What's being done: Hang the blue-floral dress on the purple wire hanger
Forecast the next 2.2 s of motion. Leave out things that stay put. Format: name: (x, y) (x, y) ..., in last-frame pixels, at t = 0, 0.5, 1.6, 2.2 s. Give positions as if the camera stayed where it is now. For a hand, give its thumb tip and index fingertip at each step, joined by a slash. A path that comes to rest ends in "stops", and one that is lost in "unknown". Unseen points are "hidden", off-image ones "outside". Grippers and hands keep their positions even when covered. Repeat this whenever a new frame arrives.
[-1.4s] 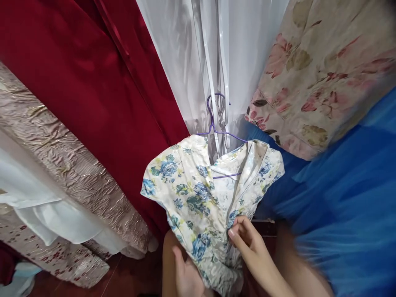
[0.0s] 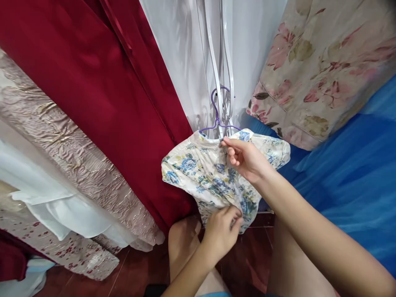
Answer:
blue-floral dress: (220, 177) (224, 185) (249, 226) (255, 205)
purple wire hanger: (219, 126) (219, 126) (219, 126) (217, 135)
left hand: (238, 218)/(240, 218) (215, 135)/(215, 138) (250, 192)/(249, 196) (222, 201)/(223, 203)
right hand: (224, 137)/(223, 144) (220, 155)/(231, 165) (248, 225)/(235, 216) (257, 143)/(251, 136)

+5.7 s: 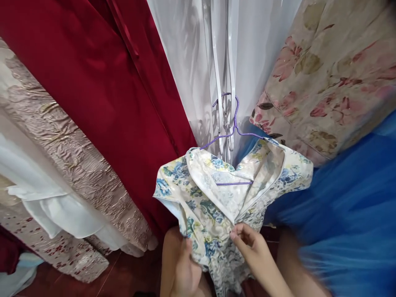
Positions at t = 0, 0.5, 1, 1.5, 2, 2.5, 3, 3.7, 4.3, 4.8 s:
blue-floral dress: (223, 206) (242, 192) (226, 191) (236, 200) (240, 177) (251, 193) (266, 205) (244, 230) (227, 194) (248, 218)
left hand: (193, 233)/(194, 216) (235, 239)/(234, 235) (230, 250)/(241, 240) (239, 158)/(239, 164) (162, 152)/(163, 156) (215, 182)/(216, 189) (253, 207)/(255, 215) (194, 215)/(200, 214) (167, 147)/(170, 151) (212, 192)/(206, 182)
right hand: (231, 233)/(232, 239) (236, 237)/(242, 256) (247, 153)/(247, 167) (241, 167)/(245, 177) (244, 207)/(251, 216) (257, 219)/(257, 223) (264, 206)/(250, 209) (271, 169)/(271, 167) (256, 176)/(248, 173) (257, 182)/(245, 178)

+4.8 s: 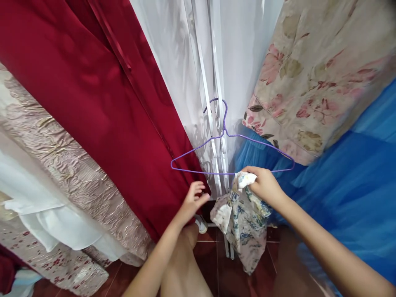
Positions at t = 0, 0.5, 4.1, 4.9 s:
blue-floral dress: (243, 219) (250, 225) (207, 204) (216, 191)
left hand: (208, 195)/(202, 185) (218, 228)/(220, 238) (175, 236)/(206, 226) (222, 253)/(222, 248)
right hand: (251, 183)/(239, 180) (253, 184)/(242, 182) (220, 244)/(224, 249) (226, 255)/(231, 270)

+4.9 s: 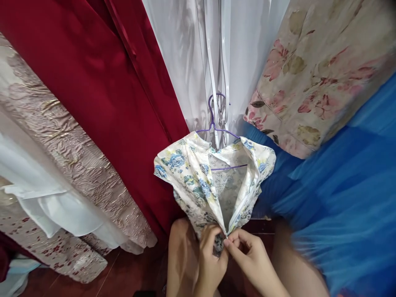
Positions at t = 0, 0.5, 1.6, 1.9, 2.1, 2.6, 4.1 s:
blue-floral dress: (217, 181) (217, 189) (219, 175) (233, 182) (237, 197) (258, 236) (230, 180)
left hand: (222, 238)/(222, 234) (230, 251)/(237, 243) (146, 147)/(151, 151) (180, 177)/(182, 181) (197, 187)/(198, 194) (245, 227)/(244, 207) (181, 138)/(174, 133)
right hand: (226, 239)/(230, 252) (227, 159)/(230, 171) (229, 182)/(236, 191) (245, 196)/(253, 205) (247, 212)/(253, 218) (255, 211)/(255, 220) (259, 138)/(249, 143)

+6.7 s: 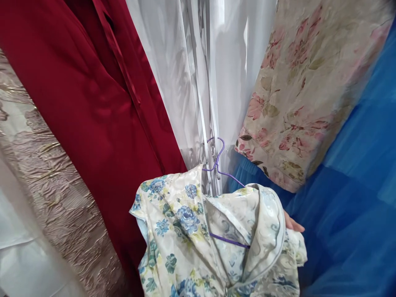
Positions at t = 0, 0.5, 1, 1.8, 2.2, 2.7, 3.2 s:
blue-floral dress: hidden hidden (201, 234) (210, 238) (211, 230) (214, 232) (219, 242)

